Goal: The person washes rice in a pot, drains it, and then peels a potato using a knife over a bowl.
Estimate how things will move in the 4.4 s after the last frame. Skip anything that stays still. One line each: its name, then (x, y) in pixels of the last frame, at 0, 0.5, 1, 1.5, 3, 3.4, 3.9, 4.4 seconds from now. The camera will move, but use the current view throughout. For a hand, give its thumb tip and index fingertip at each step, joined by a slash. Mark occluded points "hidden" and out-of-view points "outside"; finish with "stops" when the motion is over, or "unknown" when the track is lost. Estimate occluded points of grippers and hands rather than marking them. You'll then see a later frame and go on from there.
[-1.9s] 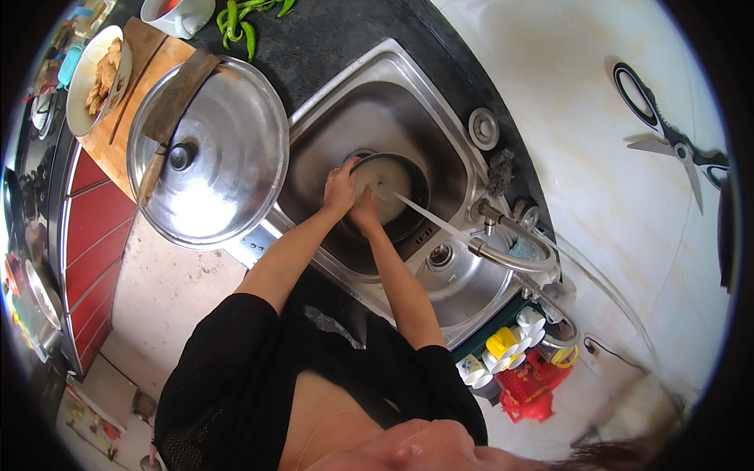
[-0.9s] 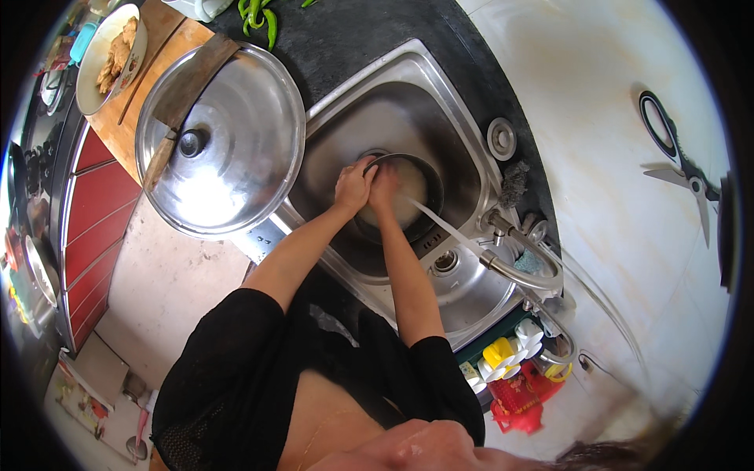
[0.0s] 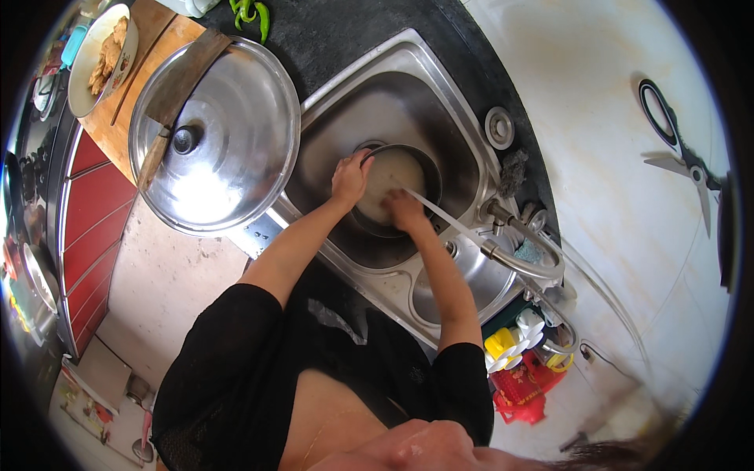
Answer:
dark rice cooker pot: (396, 190) (395, 191) (395, 190) (396, 190) (395, 179) (395, 184) (366, 216) (343, 239)
left hand: (370, 160)/(367, 152) (370, 159)/(366, 153) (370, 159)/(367, 153) (368, 161)/(365, 151) (362, 192)/(366, 181) (356, 201)/(354, 173) (318, 247)/(326, 227) (294, 272)/(301, 261)
right hand: (389, 204)/(383, 190) (388, 198)/(404, 180) (392, 178)/(396, 156) (368, 189)/(377, 173) (491, 227)/(496, 223) (474, 226)/(488, 220) (322, 225)/(317, 194) (380, 223)/(365, 222)

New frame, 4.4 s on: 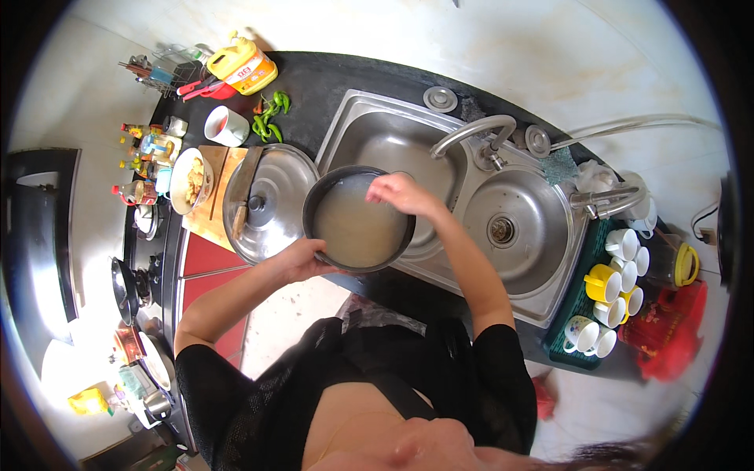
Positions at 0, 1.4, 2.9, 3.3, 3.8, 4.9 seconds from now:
dark rice cooker pot: (358, 219) (340, 238) (344, 239) (344, 239) (344, 240) (348, 226)
left hand: (330, 249)/(340, 249) (314, 259)/(324, 264) (323, 254)/(329, 258) (325, 251)/(330, 257) (323, 251)/(328, 258) (317, 258)/(329, 257)
right hand: (370, 193)/(367, 201) (386, 184)/(373, 181) (387, 192)/(376, 189) (389, 192)/(377, 190) (387, 194)/(377, 192) (415, 180)/(405, 180)

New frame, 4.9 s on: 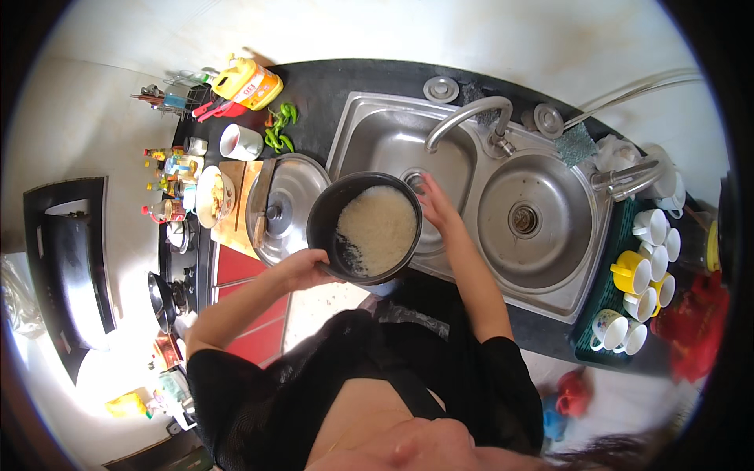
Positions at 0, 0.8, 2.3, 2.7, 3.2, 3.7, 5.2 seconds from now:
dark rice cooker pot: (364, 228) (314, 102) (314, 118) stops
left hand: (330, 262)/(343, 260) (314, 127)/(327, 121) outside outside outside outside outside
right hand: (430, 177)/(421, 177) (437, 225)/(439, 218) (369, 407)/(371, 405) (350, 394)/(349, 390) (359, 387)/(357, 382) (383, 445)/(382, 441) (445, 461)/(447, 463)

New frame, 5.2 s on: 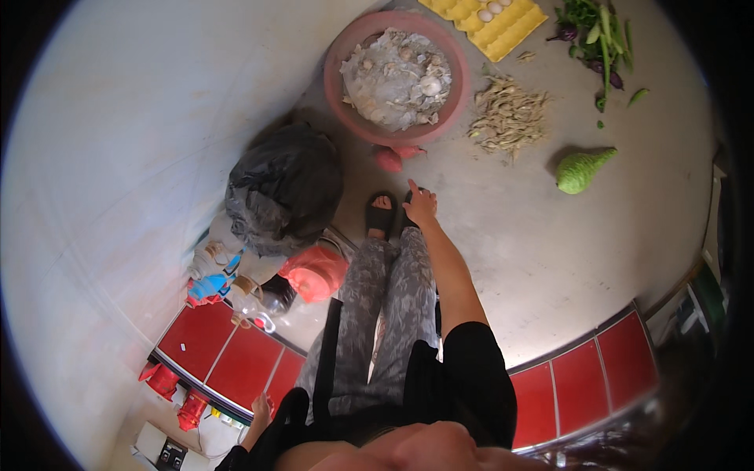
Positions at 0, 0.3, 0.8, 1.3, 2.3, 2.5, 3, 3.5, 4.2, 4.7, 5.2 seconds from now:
red-skinned sweet potato: (388, 159) (387, 160) (406, 202) (578, 462) (643, 411) (651, 409) (658, 408) (655, 420) hidden hidden hidden
small metal peeler: hidden hidden hidden hidden (609, 432) (609, 432) (609, 432) (604, 413) (678, 380) hidden hidden
left hand: (263, 393)/(269, 397) (273, 400)/(280, 405) (262, 371)/(267, 376) (372, 354)/(382, 332) (653, 404)/(643, 398) (659, 403)/(651, 398) (664, 407)/(658, 402) (659, 417)/(658, 410) unknown
right hand: (405, 205)/(411, 181) (386, 179)/(392, 153) (425, 198)/(397, 204) (570, 455)/(588, 398) (592, 422)/(594, 415) (592, 422)/(593, 416) (606, 422)/(607, 420) (603, 410)/(601, 409) (676, 370)/(675, 370) unknown

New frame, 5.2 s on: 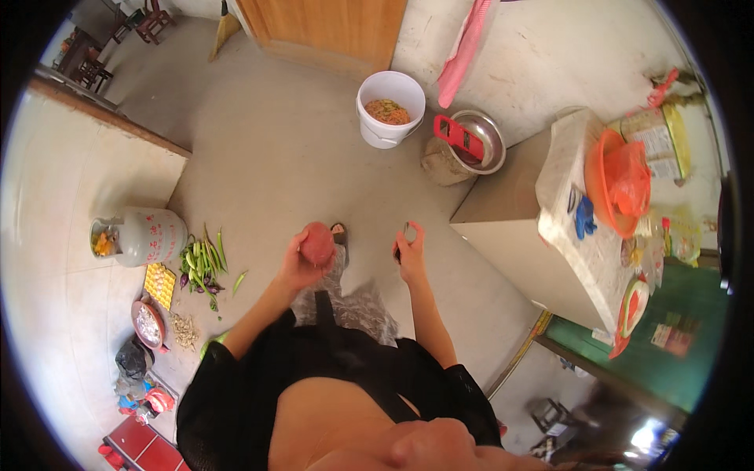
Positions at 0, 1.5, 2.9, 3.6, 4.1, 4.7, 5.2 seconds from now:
red-skinned sweet potato: (316, 244) (379, 106) (371, 106) (370, 110) (371, 110) (378, 113) (371, 110)
small metal peeler: (403, 243) (385, 97) (382, 88) (385, 79) (387, 113) (388, 106) (382, 94)
left hand: (307, 233)/(326, 233) (377, 98)/(381, 104) (366, 99)/(376, 105) stops
right hand: (401, 232)/(409, 223) (387, 105)/(386, 112) (386, 98)/(384, 103) (382, 92)/(382, 98) (391, 121)/(387, 126) (389, 112)/(388, 118) (382, 103)/(381, 108)

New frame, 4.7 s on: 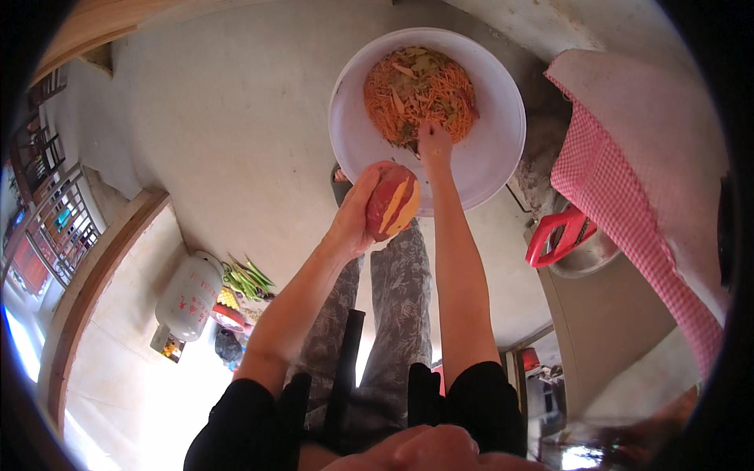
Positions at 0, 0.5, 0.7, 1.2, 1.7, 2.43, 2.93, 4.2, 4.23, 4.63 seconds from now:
red-skinned sweet potato: (392, 201) (374, 196) (383, 192) (381, 182) (374, 192) (378, 208) (378, 199) (376, 181) (374, 180) (369, 189)
small metal peeler: (418, 150) (393, 167) (411, 155) (400, 178) (411, 168) (399, 170) (408, 158) (415, 151) (414, 152) (384, 155)
left hand: (367, 171)/(393, 168) (358, 169)/(379, 163) (363, 166)/(385, 160) (402, 219)/(389, 158) (386, 227)/(375, 165) (396, 236)/(391, 183) (397, 216)/(381, 175) (395, 206)/(380, 159) (392, 205)/(378, 158) (389, 209)/(378, 164)
right hand: (423, 118)/(422, 131) (399, 130)/(399, 139) (422, 128)/(419, 137) (406, 130)/(405, 144) (414, 132)/(409, 146) (411, 135)/(411, 148) (418, 129)/(417, 138) (427, 125)/(422, 132) (425, 124)/(419, 132) (401, 119)/(401, 129)

